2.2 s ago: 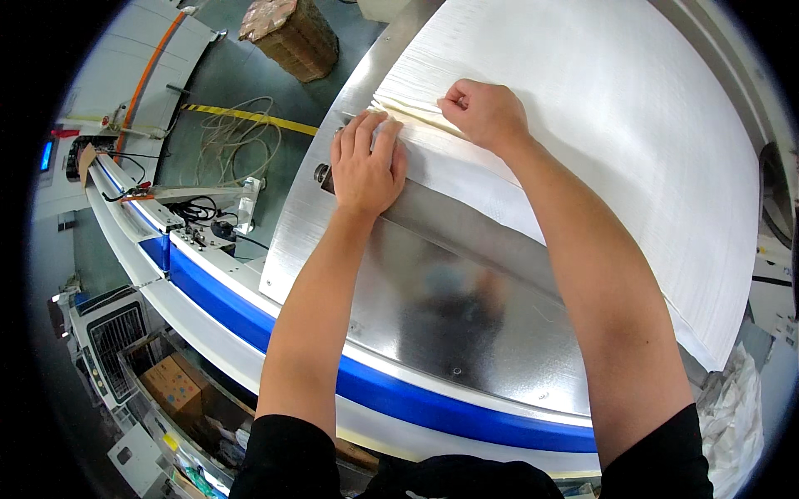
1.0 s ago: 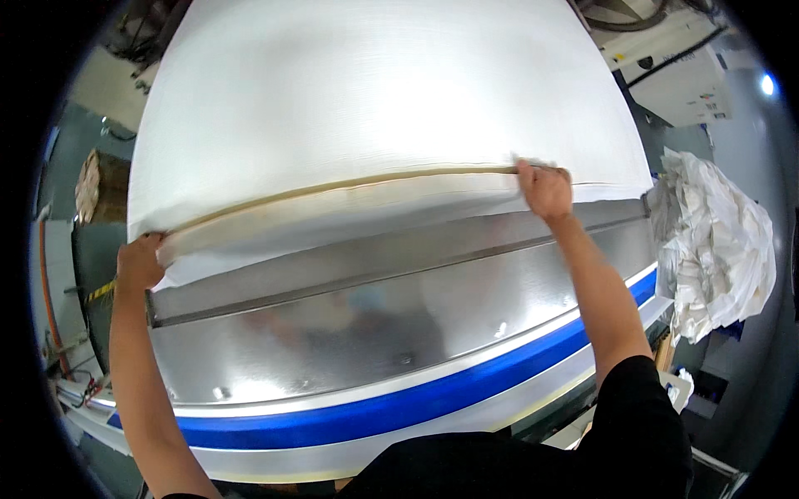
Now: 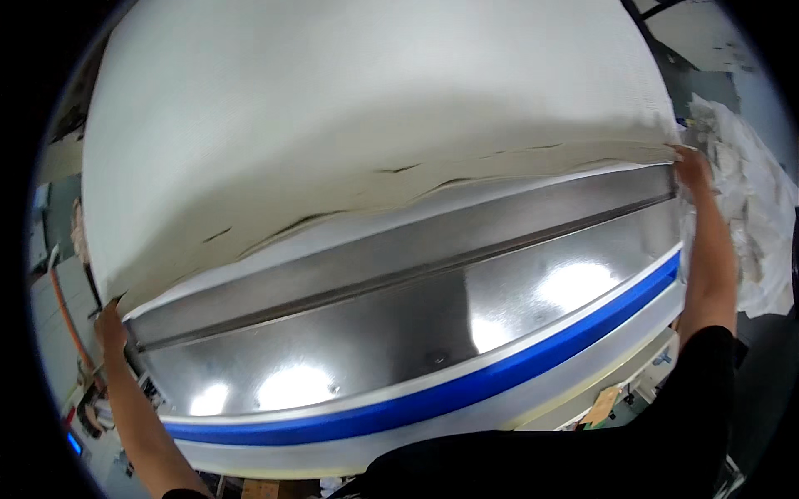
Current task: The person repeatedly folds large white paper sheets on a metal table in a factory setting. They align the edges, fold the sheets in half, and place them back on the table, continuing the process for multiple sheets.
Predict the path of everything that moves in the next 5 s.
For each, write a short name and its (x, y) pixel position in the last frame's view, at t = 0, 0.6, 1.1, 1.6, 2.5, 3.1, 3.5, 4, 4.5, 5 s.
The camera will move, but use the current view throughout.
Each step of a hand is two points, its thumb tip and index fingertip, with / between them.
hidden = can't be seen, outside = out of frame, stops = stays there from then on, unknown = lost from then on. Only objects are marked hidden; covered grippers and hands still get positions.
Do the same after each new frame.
long bundle of folded white paper: (393, 191) (408, 394) (399, 418) (419, 392) (264, 457) (264, 457) (264, 457) (264, 457) (264, 457) hidden
long bundle of folded white paper: hidden hidden hidden hidden hidden hidden (152, 265) (155, 260) (160, 277) (220, 255)
left hand: (106, 327)/(107, 314) (155, 451)/(156, 441) (199, 462)/(196, 460) (177, 442)/(171, 431) (162, 354)/(146, 346) (163, 353)/(150, 343) (105, 330)/(89, 323) (108, 325)/(94, 316) (116, 339)/(102, 334) (116, 337)/(107, 311)
right hand: (666, 153)/(663, 140) (686, 254)/(680, 240) (660, 273)/(661, 273) (624, 306)/(619, 291) (389, 291)/(388, 281) (97, 286)/(101, 276) (96, 279)/(100, 271) (96, 278)/(100, 268) (95, 300)/(101, 288) (391, 149)/(426, 161)

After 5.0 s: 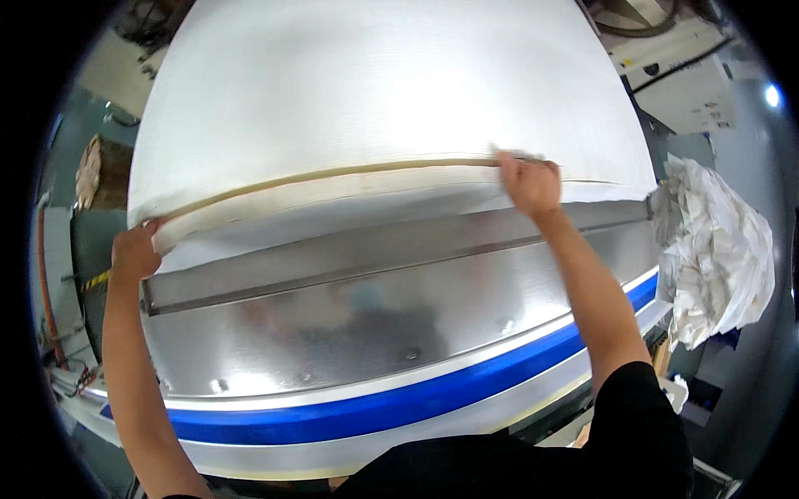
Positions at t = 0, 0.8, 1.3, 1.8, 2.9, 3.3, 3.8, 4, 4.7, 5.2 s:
long bundle of folded white paper: (356, 193) (478, 209) (502, 184) (503, 386) outside stops
left hand: (151, 254)/(153, 224) (113, 250)/(113, 239) (88, 272)/(96, 256) (190, 438)/(192, 429) (249, 431)/(245, 426) (272, 428)/(276, 430) (276, 420)/(281, 427) (275, 420)/(279, 426) (266, 415)/(270, 416) (267, 415)/(271, 416)
right hand: (503, 160)/(515, 177) (636, 195)/(636, 190) (687, 210)/(686, 198) (664, 304)/(661, 301) (618, 326)/(619, 324) (615, 324)/(617, 329) (605, 311)/(608, 317) (605, 307)/(607, 313) (609, 295)/(610, 301) (610, 296)/(611, 303)

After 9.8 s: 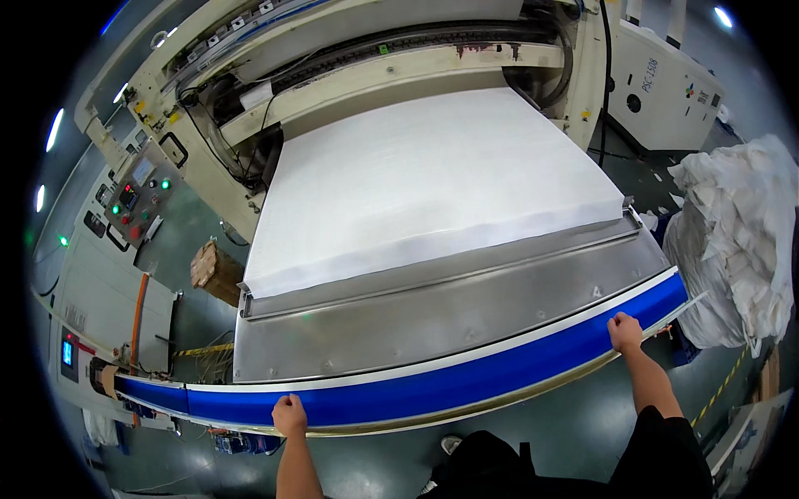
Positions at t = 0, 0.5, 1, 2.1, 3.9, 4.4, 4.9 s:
right hand: (613, 320)/(616, 324) (612, 320)/(615, 325) (610, 320)/(614, 325) (611, 321)/(614, 326) (613, 313)/(615, 317) (604, 310)/(606, 310) unknown

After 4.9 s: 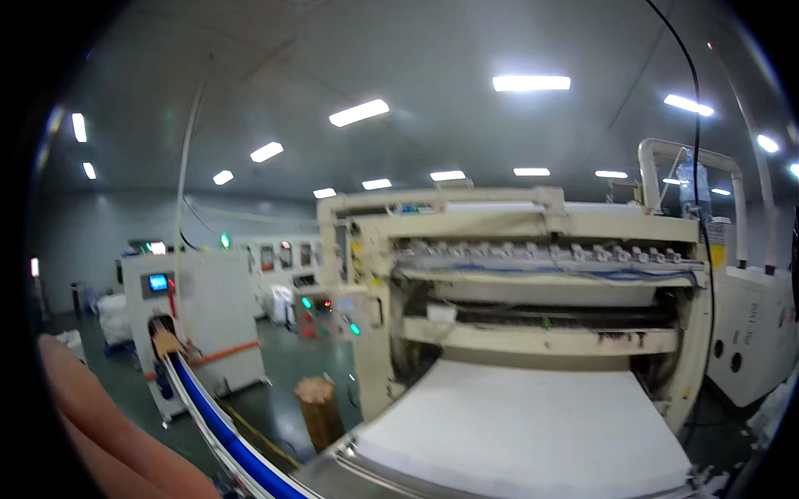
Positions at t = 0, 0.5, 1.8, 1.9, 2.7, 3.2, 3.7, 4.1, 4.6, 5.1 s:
long bundle of folded white paper: hidden hidden hidden hidden hidden hidden (407, 458) (407, 459) (410, 468) (460, 491)
left hand: outside outside outside outside (389, 484)/(386, 475) (383, 478)/(382, 468) (370, 446)/(372, 435) (368, 447)/(370, 438) (363, 452)/(364, 443) (352, 451)/(358, 450)

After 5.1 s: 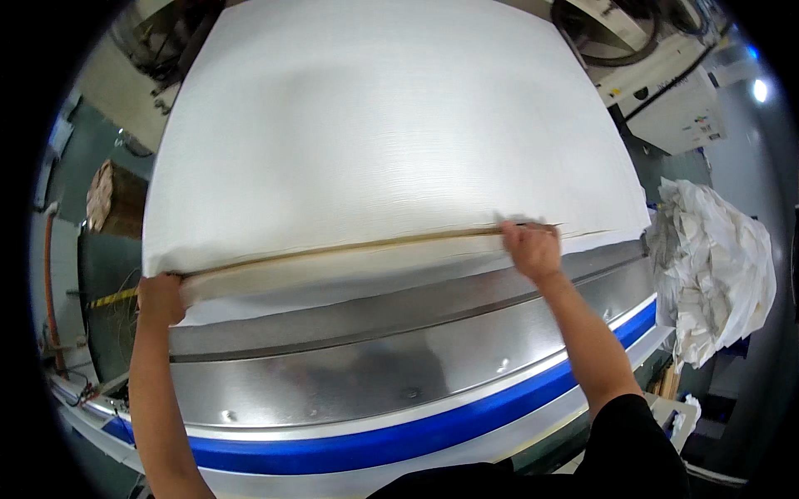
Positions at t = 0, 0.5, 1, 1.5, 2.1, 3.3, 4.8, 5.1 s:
long bundle of folded white paper: (362, 266) (489, 264) (458, 260) (459, 350) (450, 427) (303, 463) stops
left hand: (173, 304)/(176, 287) (152, 287)/(151, 288) (140, 305)/(144, 295) (143, 402)/(151, 391) (205, 452)/(199, 453) (232, 327)/(217, 314) (180, 287)/(165, 268) (180, 285)/(167, 269)
right hand: (507, 227)/(516, 240) (631, 234)/(630, 230) (651, 237)/(646, 229) (685, 287)/(679, 279) (657, 337)/(658, 336) (437, 307)/(437, 301) (186, 239)/(190, 236) (185, 239)/(190, 236)

